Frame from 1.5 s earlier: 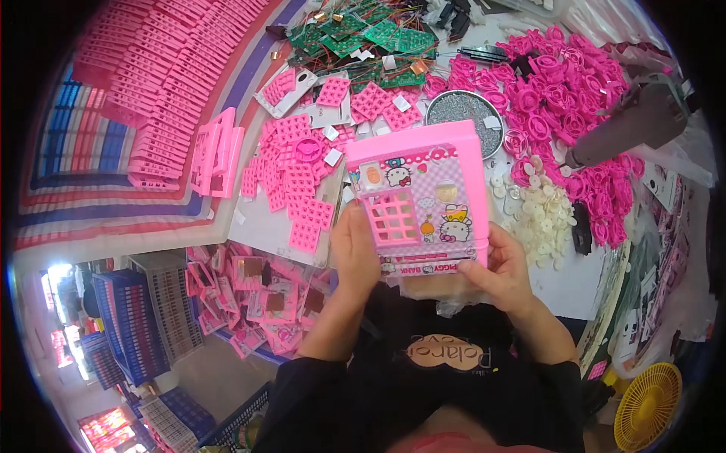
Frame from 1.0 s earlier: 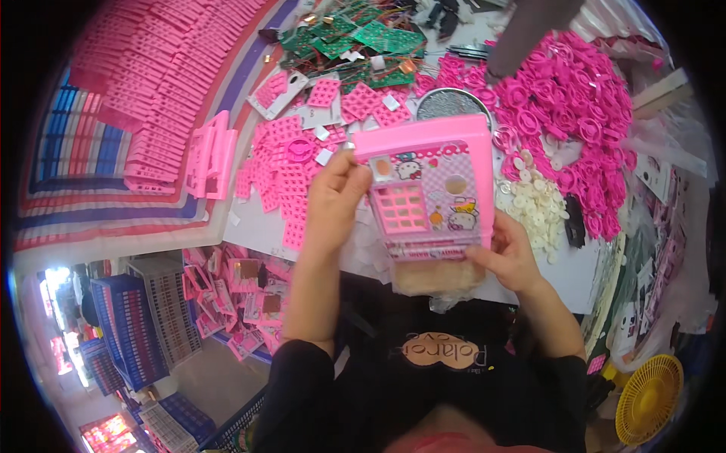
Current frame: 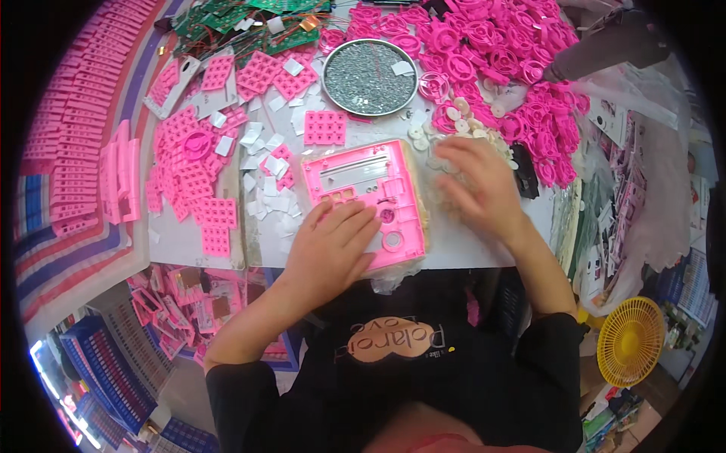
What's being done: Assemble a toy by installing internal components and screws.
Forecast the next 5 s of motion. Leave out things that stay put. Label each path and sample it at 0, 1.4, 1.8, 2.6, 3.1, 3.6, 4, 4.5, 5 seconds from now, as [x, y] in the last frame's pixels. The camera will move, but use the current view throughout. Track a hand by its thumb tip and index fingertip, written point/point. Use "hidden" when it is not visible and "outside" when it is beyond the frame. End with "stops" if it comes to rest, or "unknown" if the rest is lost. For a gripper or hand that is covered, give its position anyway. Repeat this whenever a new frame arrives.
gray electric screwdriver: [607, 48] [607, 48] [607, 48] [607, 48] [607, 48] [607, 48] [607, 48] [588, 57] [556, 75]
small white plastic disc: hidden [382, 199] hidden hidden hidden hidden hidden [393, 216] [393, 216]
left hand: [368, 255]/[378, 221] [382, 217]/[380, 203] [371, 239]/[373, 214] [371, 239]/[373, 214] [372, 240]/[373, 214] [372, 239]/[372, 212] [371, 246]/[373, 215] [368, 84]/[361, 79] [391, 197]/[383, 191]
right hand: [436, 192]/[433, 155] [383, 197]/[383, 181] [390, 218]/[391, 212] [401, 210]/[404, 203] [401, 215]/[400, 207] [397, 210]/[397, 199] [397, 213]/[397, 201] [512, 24]/outside [485, 94]/[474, 43]

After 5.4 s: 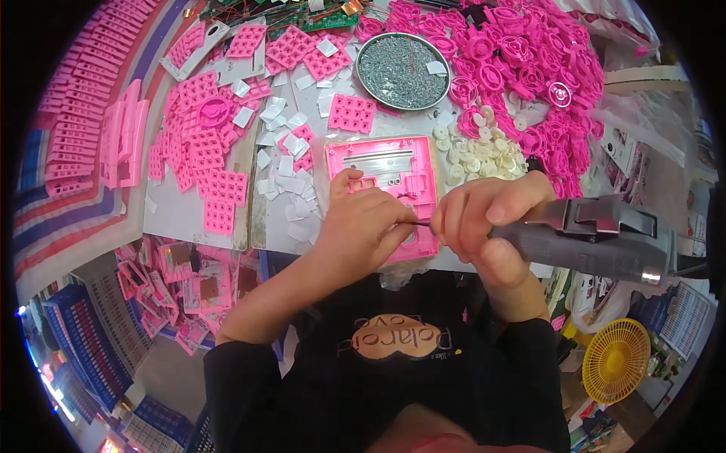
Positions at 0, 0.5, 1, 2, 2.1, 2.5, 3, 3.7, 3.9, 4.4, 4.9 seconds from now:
gray electric screwdriver: [567, 236] [529, 221] [519, 175] [617, 28] stops
pink button keypad: [352, 113] [352, 113] [352, 113] [381, 228] [374, 247] [372, 216] [365, 203] hidden hidden hidden hidden
white printed faceplate card: [196, 51] [196, 51] [196, 51] [196, 51] [196, 51] [196, 51] [196, 51] [214, 50] [171, 63] [178, 89] [186, 114]
pink button keypad: [186, 44] [186, 44] [186, 44] [186, 44] [186, 44] [186, 44] [186, 44] [195, 42] [157, 42] [314, 106] [314, 106]
left hand: [409, 231]/[408, 223] [397, 241]/[401, 218] [384, 224]/[385, 212] [364, 218]/[361, 208] [362, 239]/[366, 223] [333, 237]/[324, 201] [288, 207]/[279, 180] [187, 51]/[187, 58] [162, 37]/[158, 39] [185, 69]/[166, 66] [205, 78]/[166, 55]
right hand: [489, 249]/[501, 194] [428, 220]/[450, 196] [448, 197]/[452, 157] [392, 245]/[380, 225] [391, 254]/[373, 232] [371, 223]/[364, 203] [372, 243]/[356, 194] [369, 276]/[352, 207] [369, 274]/[352, 208] [369, 273]/[350, 206] [356, 259]/[334, 205]

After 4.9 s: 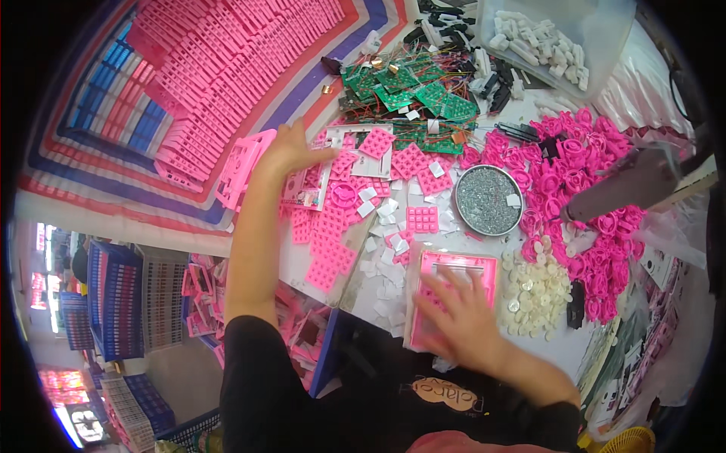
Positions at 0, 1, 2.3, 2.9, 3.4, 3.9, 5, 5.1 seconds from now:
white printed faceplate card: [309, 179] [341, 159] hidden hidden hidden hidden hidden hidden
brown and green circuit board with wires: hidden hidden hidden hidden [383, 88] hidden [455, 289] [451, 297]
left hand: [333, 157]/[301, 120] [314, 165]/[328, 145] [360, 89]/[355, 72] [395, 74]/[372, 78] [375, 82]/[374, 84] [383, 79]/[368, 81] [403, 330]/[403, 312] [410, 316]/[405, 296]
right hand: [421, 339]/[418, 294] [334, 260]/[354, 192] [599, 323]/[599, 317] [574, 310]/[571, 306] [561, 318]/[562, 314] [553, 317]/[551, 313] [480, 274]/[448, 266] [475, 280]/[445, 268]

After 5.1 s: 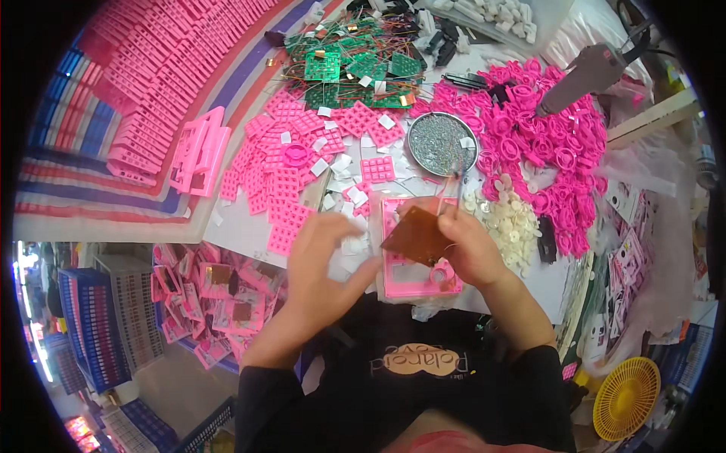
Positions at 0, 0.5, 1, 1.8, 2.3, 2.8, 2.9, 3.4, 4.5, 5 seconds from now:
gray electric screwdriver: [582, 77] [582, 77] [582, 77] [582, 77] [582, 77] [582, 77] [582, 77] [582, 77] [553, 121] [524, 231]
brown and green circuit board with wires: [417, 236] [353, 206] [339, 223] [401, 321] [417, 267] [405, 243] stops
left hand: [379, 261]/[370, 238] [333, 206]/[342, 180] [317, 226]/[328, 195] [384, 317]/[408, 313] [398, 317]/[400, 280] [373, 291]/[370, 257] [389, 292]/[392, 261] [399, 300]/[400, 266] [440, 177]/[433, 172] [424, 278]/[422, 270]
right hand: [439, 213]/[407, 209] [448, 253]/[443, 240] [384, 230]/[382, 249] [474, 345]/[469, 341] [425, 274]/[408, 250] [412, 244]/[402, 219] [415, 236]/[411, 210] [409, 282]/[407, 248] [520, 135]/[508, 107] [499, 283]/[497, 248]

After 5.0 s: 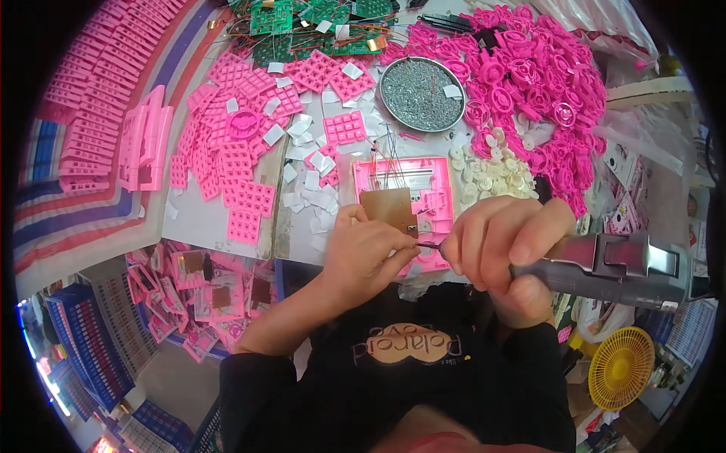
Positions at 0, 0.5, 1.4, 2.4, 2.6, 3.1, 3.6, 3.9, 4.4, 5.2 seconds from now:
gray electric screwdriver: [584, 267] [574, 261] [496, 207] [540, 225] [511, 247] [488, 274] [487, 278] [511, 253] [508, 201] [520, 108]
left hand: [413, 257]/[409, 248] [414, 253]/[408, 247] [393, 235]/[392, 229] [415, 90]/[410, 92] [418, 84]/[409, 88] [371, 188]/[363, 184] [377, 243]/[370, 241] [384, 247]/[381, 243] [393, 269]/[374, 258] [413, 277]/[417, 268]
right hand: [524, 308]/[520, 253] [493, 292]/[495, 242] [402, 208]/[412, 197] [461, 244]/[456, 209] [417, 261]/[417, 241] [389, 261]/[391, 247] [387, 269]/[392, 256] [402, 270]/[402, 246] [385, 223]/[392, 192] [407, 182]/[428, 101]

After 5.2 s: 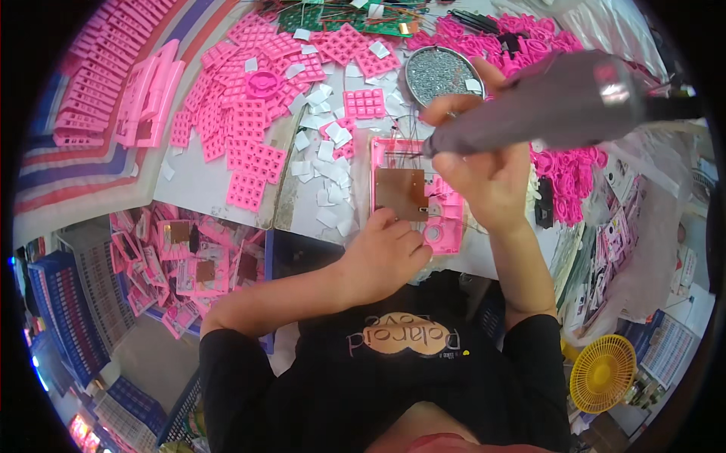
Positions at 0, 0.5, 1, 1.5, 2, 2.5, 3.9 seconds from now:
gray electric screwdriver: [539, 108] [620, 62] stops
left hand: [415, 261]/[420, 252] [387, 224]/[391, 217] [383, 225]/[385, 221] [389, 228]/[386, 221] [391, 222]/[393, 217] [393, 228]/[398, 217] [387, 207]/[400, 188]
right hand: [433, 159]/[463, 84] [407, 218]/[406, 209] [411, 218]/[412, 199] [413, 219]/[414, 208] [414, 235]/[416, 225] [409, 248]/[403, 232] [398, 255]/[389, 230]

